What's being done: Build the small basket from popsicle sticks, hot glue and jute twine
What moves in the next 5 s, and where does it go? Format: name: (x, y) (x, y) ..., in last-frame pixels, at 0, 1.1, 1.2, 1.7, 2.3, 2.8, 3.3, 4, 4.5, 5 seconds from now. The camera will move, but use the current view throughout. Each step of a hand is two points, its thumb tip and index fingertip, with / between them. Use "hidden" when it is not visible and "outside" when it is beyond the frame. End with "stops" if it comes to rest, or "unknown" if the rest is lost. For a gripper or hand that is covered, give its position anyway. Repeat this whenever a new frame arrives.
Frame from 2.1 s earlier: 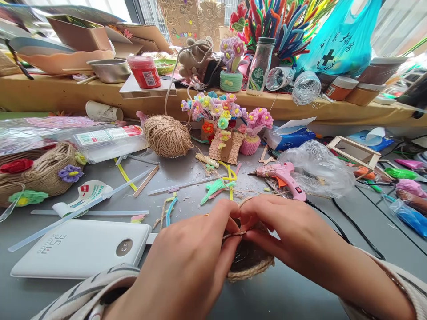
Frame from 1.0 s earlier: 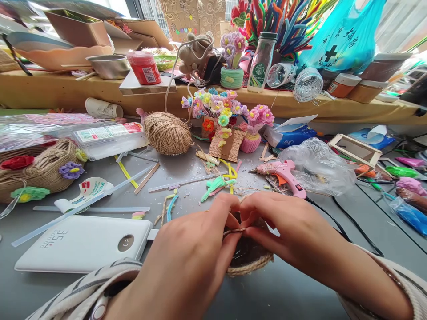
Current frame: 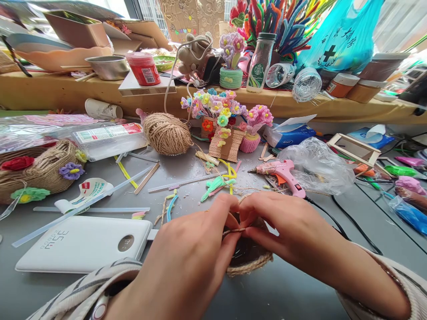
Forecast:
wooden popsicle stick: (236, 231) (235, 231) (235, 231) (236, 231) (236, 232) (235, 231) (235, 230) (268, 207) (289, 199) (251, 175)
left hand: (232, 231)/(238, 222) (231, 232)/(240, 222) (231, 231)/(239, 221) (233, 230)/(239, 223) (232, 230)/(239, 223) (229, 233)/(238, 224) (228, 230)/(238, 222) (233, 233)/(239, 212) (238, 221)/(242, 219) (202, 189)/(209, 184)
right hand: (247, 225)/(246, 225) (249, 226)/(246, 234) (249, 226)/(246, 234) (250, 224)/(246, 235) (251, 225)/(248, 236) (249, 225)/(247, 233) (250, 225)/(246, 234) (305, 205)/(298, 207) (345, 182)/(341, 181) (276, 173)/(284, 171)

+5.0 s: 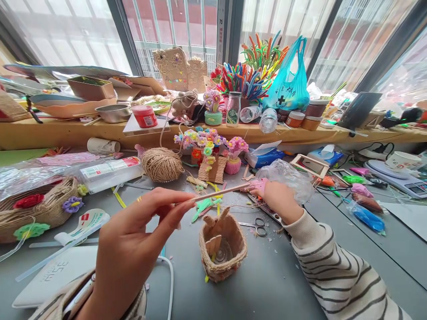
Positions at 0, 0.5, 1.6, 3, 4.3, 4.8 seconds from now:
wooden popsicle stick: (219, 193) (219, 193) (207, 216) stops
pink hot glue gun: (258, 187) (257, 185) (278, 168) (274, 174) stops
left hand: (190, 203)/(194, 200) (193, 204)/(192, 206) (197, 222)/(200, 219) (202, 224)/(204, 221) stops
right hand: (256, 191)/(263, 189) (258, 191)/(263, 186) (273, 183)/(285, 170) (270, 189)/(278, 177) (268, 190)/(285, 188) (271, 190)/(286, 186)

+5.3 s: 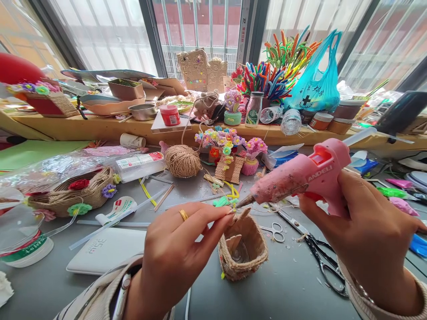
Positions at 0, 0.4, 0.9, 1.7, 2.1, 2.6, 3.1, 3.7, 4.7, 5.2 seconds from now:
pink hot glue gun: (306, 174) (307, 173) (312, 172) (316, 170) (315, 170) (315, 170) (315, 168) (315, 166) (317, 164) (317, 163)
left hand: (224, 219)/(227, 214) (223, 218)/(228, 214) (223, 217)/(226, 214) (220, 220)/(223, 215) (221, 218)/(225, 214) (220, 216)/(225, 213) (218, 214)/(221, 211) (221, 215)/(222, 212) (218, 213)/(221, 211) (216, 215)/(221, 210)
right hand: (301, 193)/(317, 186) (303, 190)/(314, 179) (305, 190)/(319, 180) (307, 189)/(320, 179) (306, 189)/(319, 177) (306, 188)/(320, 176) (309, 188)/(324, 176) (306, 186)/(328, 179) (306, 182)/(329, 182) (314, 183)/(331, 168)

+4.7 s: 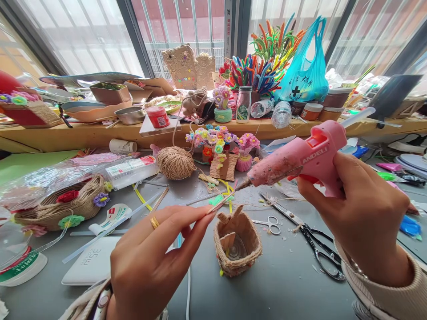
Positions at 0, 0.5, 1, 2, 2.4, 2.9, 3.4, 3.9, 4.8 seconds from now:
wooden popsicle stick: (218, 206) (218, 206) (219, 205) (223, 199) (223, 198) (221, 195) (223, 196) (223, 196) (226, 193)
pink hot glue gun: (304, 157) (303, 156) (306, 154) (310, 152) (310, 151) (312, 150) stops
right hand: (294, 176)/(315, 174) (301, 176)/(316, 161) (301, 173)/(320, 157) (303, 171)/(326, 150) (303, 170)/(321, 150) (305, 169)/(327, 147) (307, 167)/(327, 150) (309, 166)/(323, 149) (306, 165)/(324, 147)

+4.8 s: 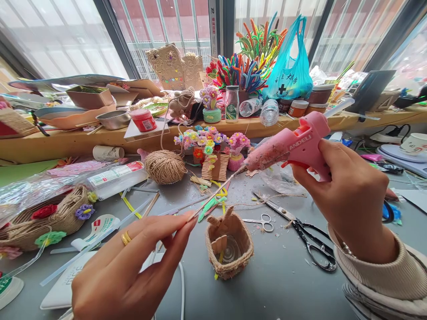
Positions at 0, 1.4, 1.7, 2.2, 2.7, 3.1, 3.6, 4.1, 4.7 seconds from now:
wooden popsicle stick: (212, 197) (208, 195) (203, 191) (212, 191) (232, 206) (240, 207) (259, 202) (237, 223) (225, 236)
pink hot glue gun: (294, 147) (257, 174) (254, 181) (256, 184) stops
left hand: (186, 225)/(190, 218) (171, 218)/(172, 232) (174, 213)/(167, 234) (176, 216)/(172, 234) (197, 223)/(198, 241) (206, 224)/(207, 241) (227, 241)/(227, 241) (222, 235)/(223, 235) (222, 239)/(218, 241)
right hand: (292, 163)/(307, 145) (255, 181)/(259, 175) (254, 188)/(256, 181) (267, 172)/(264, 176) (274, 203)/(271, 191) (275, 201)/(274, 198) (290, 187)/(289, 189) (251, 216)/(252, 218) (233, 230)/(236, 235)

